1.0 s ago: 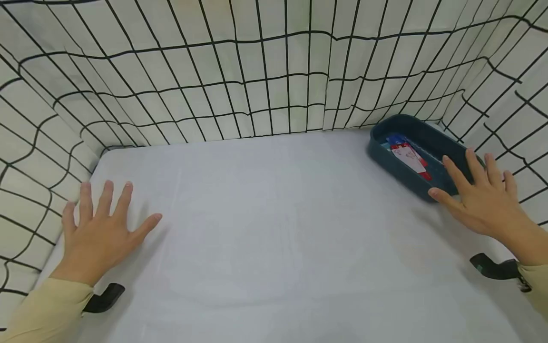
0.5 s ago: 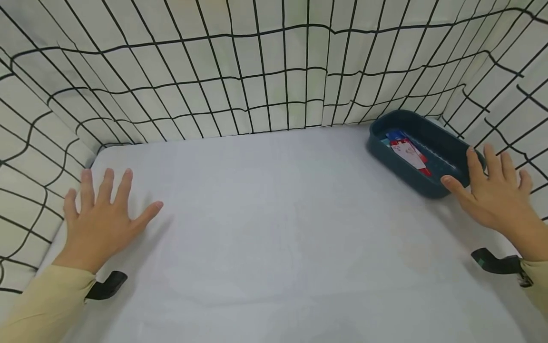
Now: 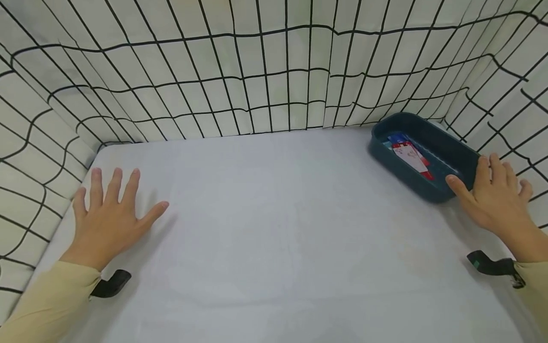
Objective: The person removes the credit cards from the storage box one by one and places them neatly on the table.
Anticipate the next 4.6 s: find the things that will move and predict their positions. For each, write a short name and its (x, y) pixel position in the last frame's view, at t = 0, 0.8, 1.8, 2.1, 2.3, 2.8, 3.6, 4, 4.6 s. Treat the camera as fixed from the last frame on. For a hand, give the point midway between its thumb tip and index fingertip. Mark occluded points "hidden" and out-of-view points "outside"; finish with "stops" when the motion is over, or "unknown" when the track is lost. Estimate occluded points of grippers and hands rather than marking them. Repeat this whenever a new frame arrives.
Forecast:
dark teal storage box: (425, 157) (425, 157) (428, 157) (427, 157) (425, 157) (415, 163) (406, 166) (401, 169) (395, 171)
pale pink floral card: (411, 158) (411, 158) (411, 158) (409, 158) (407, 158) (398, 164) (390, 170) (386, 172) (382, 175)
left hand: (141, 187) (151, 180) (178, 172) (186, 168) (194, 165) (222, 157) (249, 155) (252, 157) (272, 154)
right hand: (455, 167) (460, 155) (472, 167) (470, 169) (470, 171) (462, 173) (450, 174) (445, 176) (439, 178)

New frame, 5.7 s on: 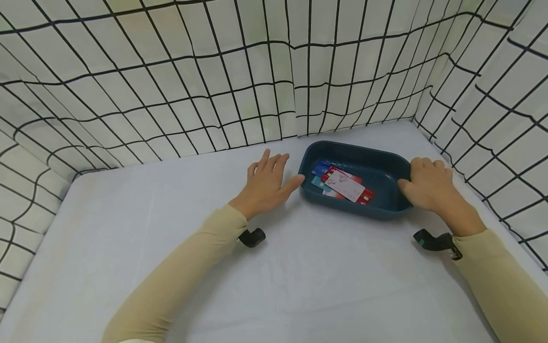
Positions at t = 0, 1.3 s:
dark teal storage box: (355, 179) (346, 187)
pale pink floral card: (345, 186) (333, 195)
left hand: (284, 165) (282, 178)
right hand: (397, 177) (383, 182)

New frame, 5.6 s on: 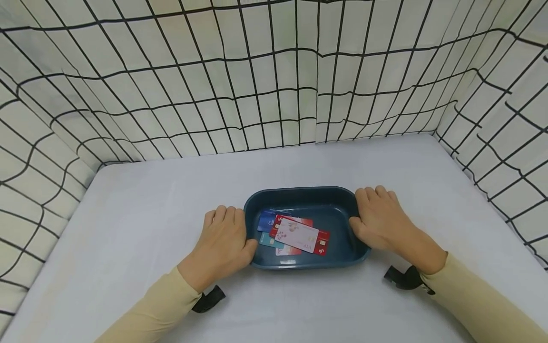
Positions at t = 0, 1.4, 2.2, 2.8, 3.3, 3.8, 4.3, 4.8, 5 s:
left hand: (235, 234) (287, 228) (292, 234) (290, 231) (290, 230) (291, 228) (292, 217) (300, 222) (302, 226)

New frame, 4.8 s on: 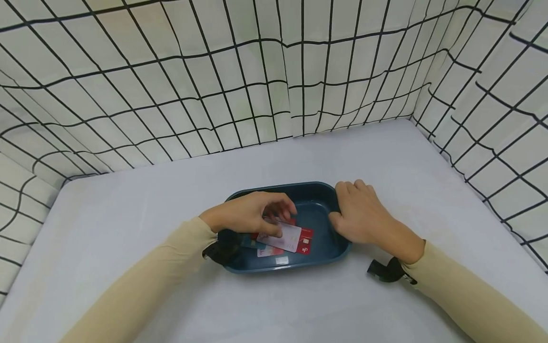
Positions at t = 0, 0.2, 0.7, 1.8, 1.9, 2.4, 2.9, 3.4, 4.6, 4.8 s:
pale pink floral card: (281, 236) (281, 236) (281, 237) (279, 234) (279, 235) (278, 234) (282, 227) (281, 232) (287, 228) (285, 224)
left hand: (278, 223) (281, 227) (280, 230) (280, 233) (280, 232) (281, 225) (281, 220) (279, 218) (280, 215) (279, 212)

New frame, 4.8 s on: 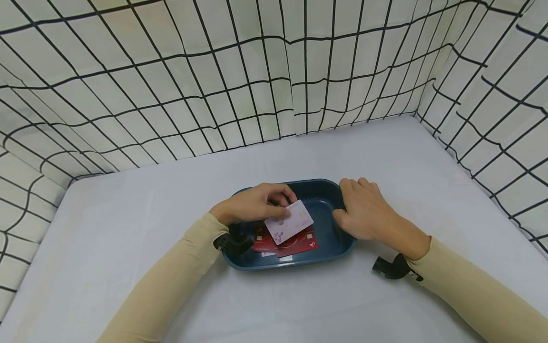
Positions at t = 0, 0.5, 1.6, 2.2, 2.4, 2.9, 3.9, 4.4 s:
pale pink floral card: (289, 222) (288, 221) (293, 221) (292, 215) (289, 210) (277, 204) (247, 212) (234, 216)
left hand: (283, 210) (279, 210) (281, 207) (279, 201) (274, 196) (261, 191) (231, 199) (218, 204)

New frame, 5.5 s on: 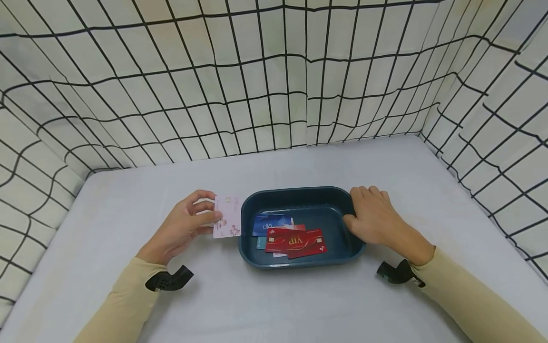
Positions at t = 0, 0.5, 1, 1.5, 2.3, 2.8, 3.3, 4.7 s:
left hand: (212, 206) (203, 203) (203, 209) (204, 210) (201, 206) (202, 210) (200, 211) (214, 204)

